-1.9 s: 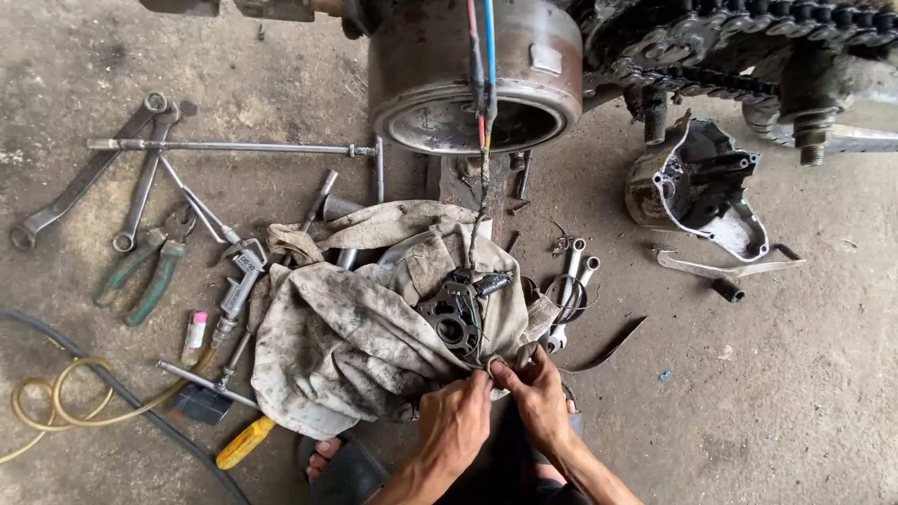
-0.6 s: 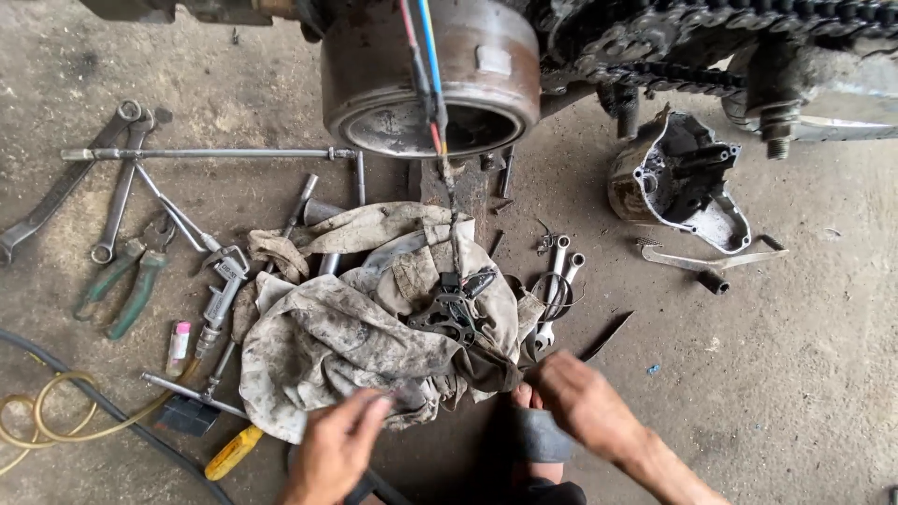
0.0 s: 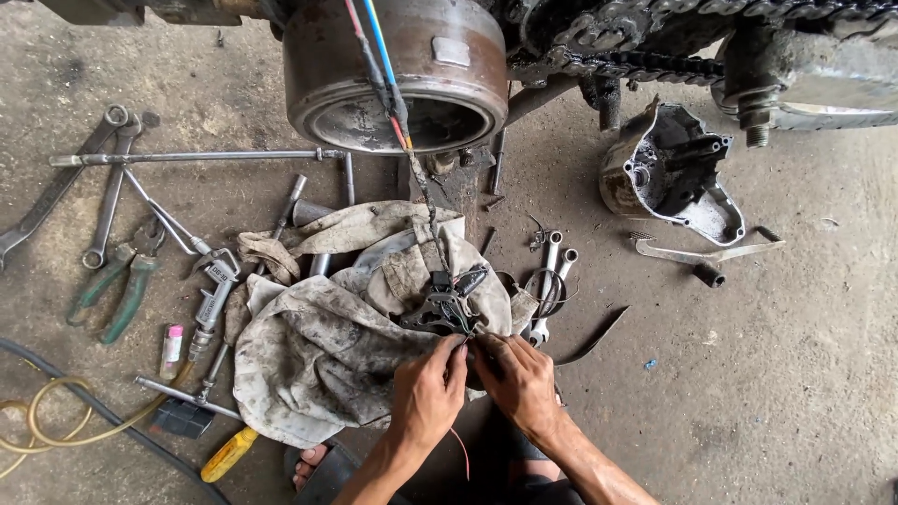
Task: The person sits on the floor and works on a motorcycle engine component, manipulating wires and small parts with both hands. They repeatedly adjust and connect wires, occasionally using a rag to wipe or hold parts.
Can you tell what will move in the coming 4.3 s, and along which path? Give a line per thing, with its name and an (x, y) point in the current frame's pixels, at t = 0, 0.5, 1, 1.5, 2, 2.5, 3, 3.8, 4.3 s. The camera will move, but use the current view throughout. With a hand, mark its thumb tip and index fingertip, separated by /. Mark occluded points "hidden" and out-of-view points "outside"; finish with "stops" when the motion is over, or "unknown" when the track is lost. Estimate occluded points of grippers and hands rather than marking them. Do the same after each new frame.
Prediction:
thin red wire: (462, 446) (479, 443) (473, 445) (437, 452) (437, 456) (404, 429) (405, 443) (423, 456) (410, 441)
left hand: (463, 349)/(464, 335) (467, 360)/(465, 336) (464, 361)/(459, 337) (451, 361)/(447, 342) (456, 359)/(450, 342) (443, 350)/(449, 354) (444, 351)/(449, 350) (446, 363)/(442, 348) (446, 355)/(445, 348)
right hand: (473, 350)/(478, 335) (474, 361)/(477, 339) (476, 353)/(462, 339) (461, 343)/(457, 340) (459, 343)/(461, 351) (455, 356)/(453, 358) (453, 349)/(453, 363) (450, 350)/(453, 359) (444, 358)/(445, 364)

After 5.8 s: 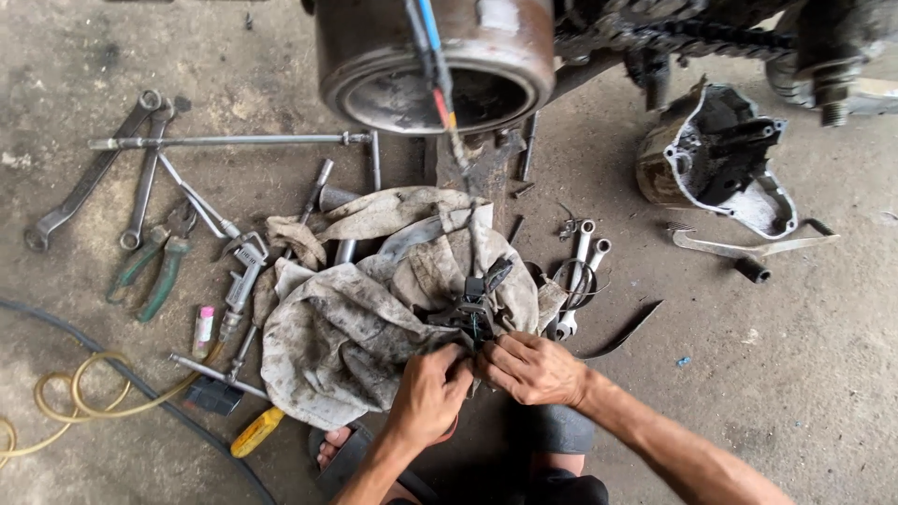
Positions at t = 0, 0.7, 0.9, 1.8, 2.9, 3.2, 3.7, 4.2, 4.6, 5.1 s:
stator plate with coils and wiring harness: (474, 317) (468, 308) (467, 310) (462, 306) (462, 309) (462, 306) (465, 304) (463, 306) (463, 304) (456, 303)
thin red wire: (449, 435) (395, 392) (388, 376) (386, 378) (381, 375) (437, 425) (423, 436) (413, 428) (423, 404) (437, 374)
left hand: (474, 362)/(475, 365) (463, 356)/(460, 368) (468, 361)/(463, 373) (455, 358)/(455, 368) (451, 353)/(448, 374) (458, 381)/(470, 369) (449, 370)/(452, 359) (450, 371)/(453, 358) (455, 358)/(454, 345) (464, 348)/(451, 369)
right hand: (489, 366)/(489, 365) (477, 347)/(481, 357) (477, 367)/(479, 364) (469, 351)/(467, 353) (468, 361)/(467, 350) (481, 355)/(467, 340) (451, 335)/(464, 369) (468, 347)/(468, 372) (465, 356)/(467, 356) (481, 341)/(470, 329)

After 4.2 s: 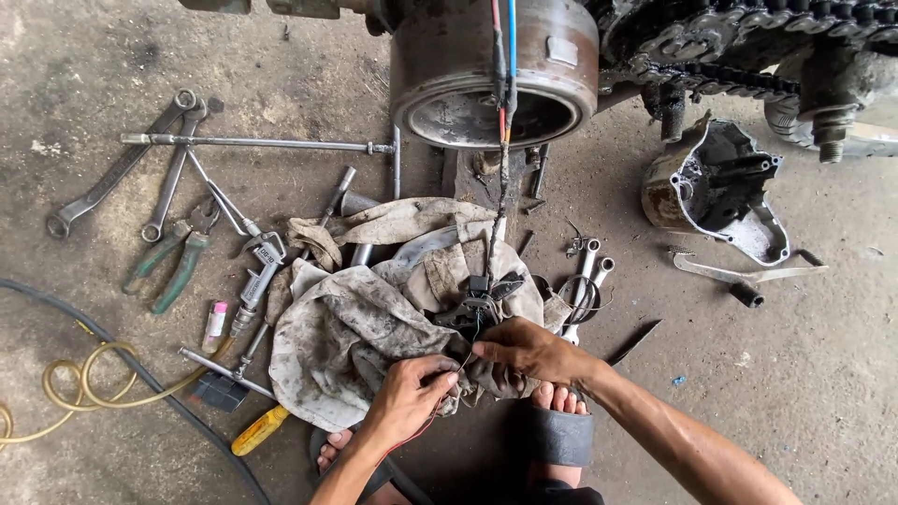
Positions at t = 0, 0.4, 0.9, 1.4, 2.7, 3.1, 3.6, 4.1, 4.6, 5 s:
stator plate with coils and wiring harness: (476, 313) (475, 311) (467, 311) (474, 312) (480, 314) (488, 319) (535, 330) (527, 333) (489, 319) (481, 327)
thin red wire: (418, 432) (430, 408) (444, 379) (458, 352) (433, 348) (457, 358) (497, 348) (482, 352) (457, 326) (452, 343)
left hand: (458, 377)/(460, 365) (464, 364)/(463, 351) (475, 354)/(461, 373) (462, 351)/(455, 341) (411, 378)/(420, 360) (454, 399)/(453, 380) (484, 374)/(484, 355) (472, 383)/(478, 356) (465, 353)/(465, 329) (454, 351)/(444, 345)
right hand: (479, 353)/(477, 378) (476, 361)/(476, 362) (490, 349)/(480, 336) (482, 353)/(485, 362) (484, 341)/(495, 327) (496, 341)/(506, 318) (542, 354)/(573, 316) (514, 361)/(554, 336) (496, 358)/(526, 309) (496, 339)/(496, 317)

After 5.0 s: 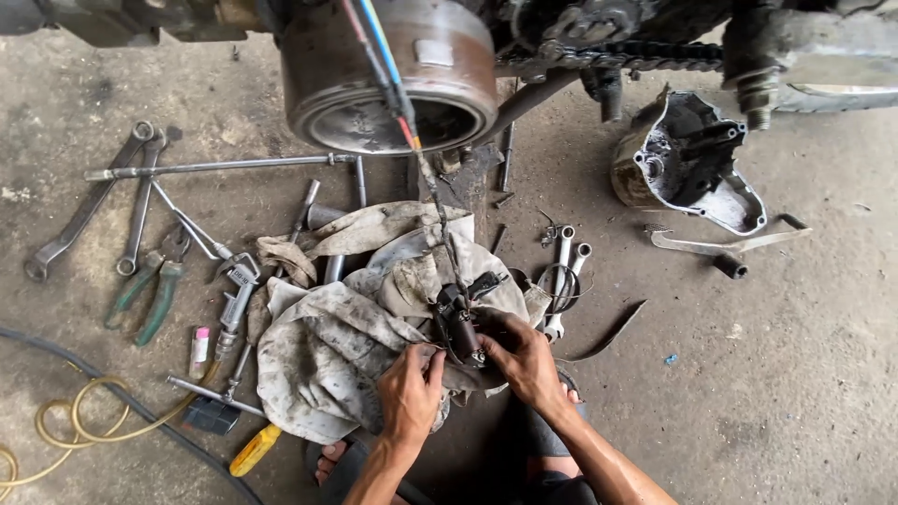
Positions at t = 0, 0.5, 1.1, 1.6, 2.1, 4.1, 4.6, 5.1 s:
stator plate with coils and wiring harness: (462, 328) (466, 329) (501, 290) (503, 298) (505, 301) (560, 324) (565, 323) (553, 333)
thin red wire: (438, 346) (488, 310) (546, 267) hidden hidden (689, 318) (700, 316) (691, 329)
lighter with pink top: (199, 352) (199, 352) (199, 352) (199, 352) (199, 352) (507, 382) (490, 368) (503, 377)
left hand: (440, 354)/(430, 349) (446, 367)/(443, 345) (474, 321)/(490, 311) (483, 310)/(485, 299) (226, 339)/(202, 336) (503, 358)/(520, 379) (474, 346)/(497, 363) (497, 354)/(503, 380)
right hand: (477, 339)/(476, 316) (491, 328)/(491, 322) (564, 272)/(560, 269) (538, 274)/(529, 270) (550, 273)/(538, 276) (626, 304)/(660, 306) (639, 307)/(674, 304) (665, 323)/(656, 312)

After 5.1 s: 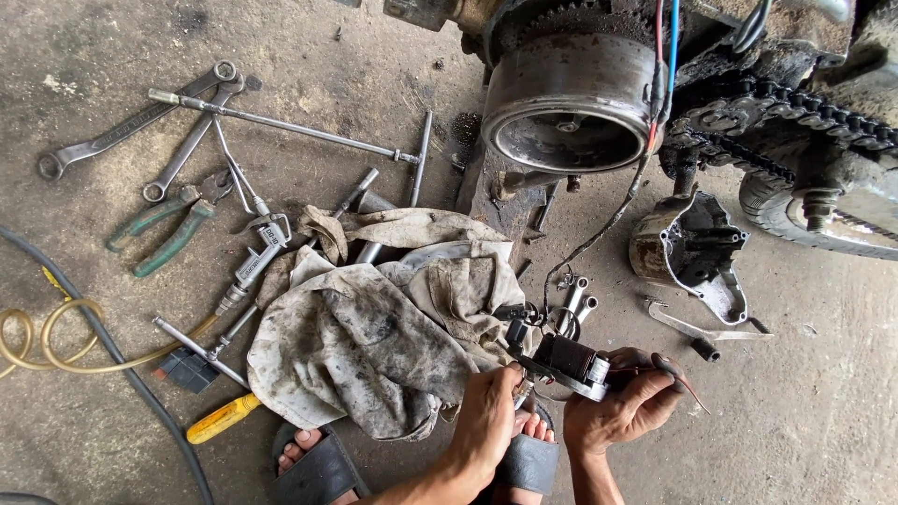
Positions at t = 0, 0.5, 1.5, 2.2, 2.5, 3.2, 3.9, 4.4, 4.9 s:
stator plate with coils and wiring harness: (563, 366) (558, 367) (563, 365) (555, 364) (548, 375) (551, 385) (560, 386) (496, 431) (476, 429)
thin red wire: (690, 389) (687, 394) (691, 387) (648, 341) (620, 337) (609, 348) (672, 366) (638, 455) (587, 399)
lighter with pink top: (521, 393) (526, 393) (507, 379) (375, 355) (324, 345) stops
left hand: (512, 373)/(514, 397) (520, 365)/(526, 409) (494, 358)/(496, 397) (413, 377)/(385, 332) (538, 395)/(546, 352) (527, 400)/(532, 387) (507, 397)/(492, 336) (491, 363)/(517, 372) (466, 374)/(473, 352)
right hand: (668, 379)/(662, 368) (666, 378)/(654, 367) (675, 381)/(671, 368) (635, 341)/(613, 331) (608, 338)/(584, 339) (597, 342)/(585, 341) (652, 360)/(636, 354) (640, 455)/(632, 447) (640, 415)/(624, 404)

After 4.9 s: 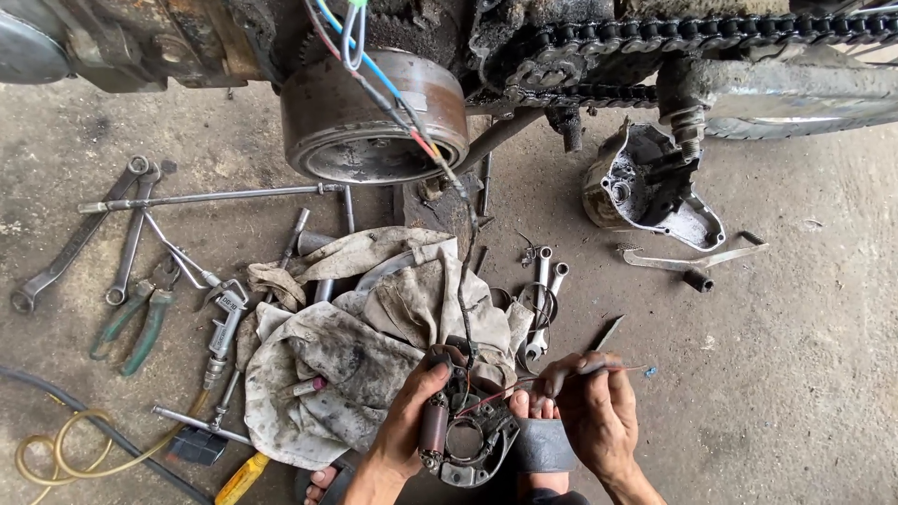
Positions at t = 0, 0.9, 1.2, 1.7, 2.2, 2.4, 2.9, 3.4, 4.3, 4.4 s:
stator plate with coils and wiring harness: (463, 428) (465, 417) (459, 401) (460, 399) (455, 398) (458, 399) (461, 397) (462, 411) (462, 391) (464, 392)
thin red wire: (540, 377) (495, 402) (490, 389) (527, 375) (534, 370) (536, 374) (528, 370) (497, 368) (510, 366) (542, 360)
left hand: (437, 379)/(449, 352) (429, 371)/(448, 353) (424, 368)/(434, 345) (429, 364)/(439, 357) (421, 369)/(425, 357) (424, 371)/(432, 361) (428, 371)/(431, 355) (428, 370)/(438, 354) (460, 384)/(428, 344) (457, 380)/(433, 345)
right hand: (597, 378)/(577, 372) (569, 374)/(546, 373) (517, 418)/(537, 441) (470, 433)/(459, 398) (464, 430)/(456, 397) (466, 436)/(461, 401) (471, 425)/(465, 393) (514, 400)/(493, 384) (511, 380)/(527, 371) (515, 397)/(530, 405)

